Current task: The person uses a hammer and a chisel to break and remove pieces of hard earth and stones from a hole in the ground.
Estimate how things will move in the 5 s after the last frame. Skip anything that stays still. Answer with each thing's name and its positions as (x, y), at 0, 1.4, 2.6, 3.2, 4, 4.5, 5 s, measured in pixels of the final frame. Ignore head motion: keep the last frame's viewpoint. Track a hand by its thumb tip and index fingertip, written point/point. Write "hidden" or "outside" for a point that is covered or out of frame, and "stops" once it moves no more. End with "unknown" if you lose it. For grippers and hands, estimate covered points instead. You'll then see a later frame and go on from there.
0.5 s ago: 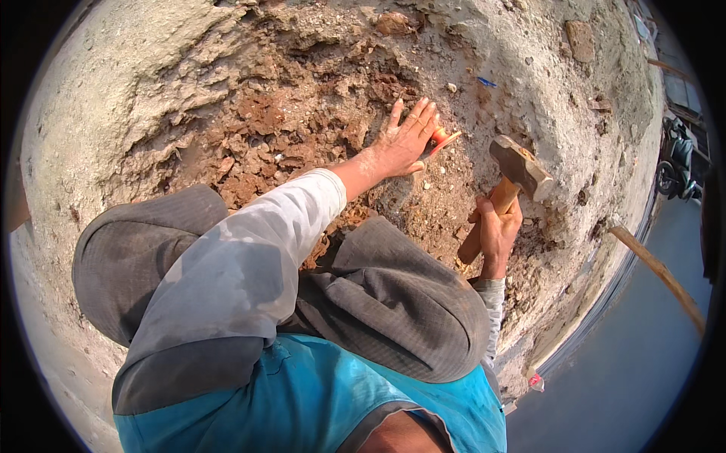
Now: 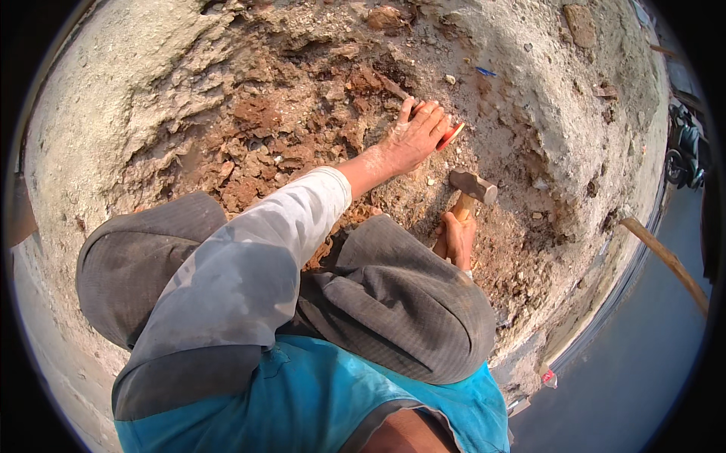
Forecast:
chisel with orange hand guard: (429, 120) (346, 76) (133, 144) (180, 73) (168, 96) (110, 19) hidden
pale flat stone: hidden hidden hidden outside outside (260, 197) (301, 169)
left hand: (424, 150)/(446, 122) (357, 97)/(357, 69) (162, 133)/(164, 130) (218, 60)/(215, 60) (219, 71)/(218, 70) unknown
right hand: (446, 213)/(448, 214) (444, 205)/(442, 205) (270, 93)/(283, 62) (300, 98)/(295, 79) outside (287, 206)/(259, 161) (411, 77)/(425, 69)

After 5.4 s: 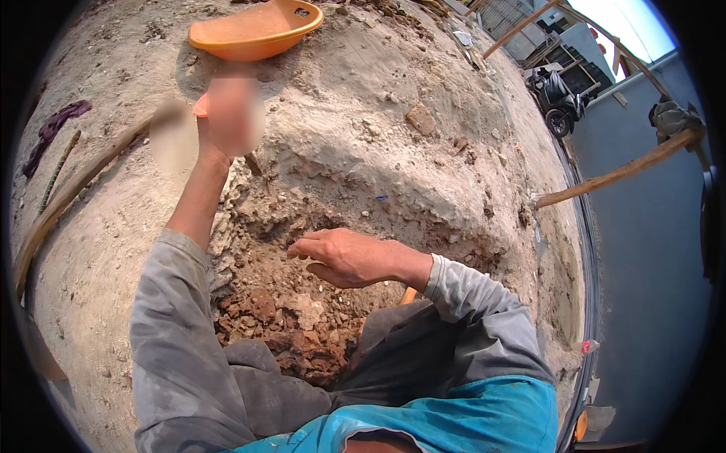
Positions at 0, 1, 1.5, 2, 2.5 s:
small sledgehammer with wooden handle: (410, 296) (410, 296) (410, 296) (413, 292) (426, 196)
chisel with orange hand guard: (236, 130) (228, 148) (259, 160) (255, 171) (264, 166)
left hand: (248, 89)/(240, 102) (251, 125)/(246, 131) (267, 154)/(270, 138) (268, 172)/(264, 153) (279, 172)/(268, 153)
right hand: (313, 274)/(299, 259) (336, 320)/(318, 305) (411, 248)/(405, 221) (396, 311)/(403, 313) (421, 234)/(426, 219)

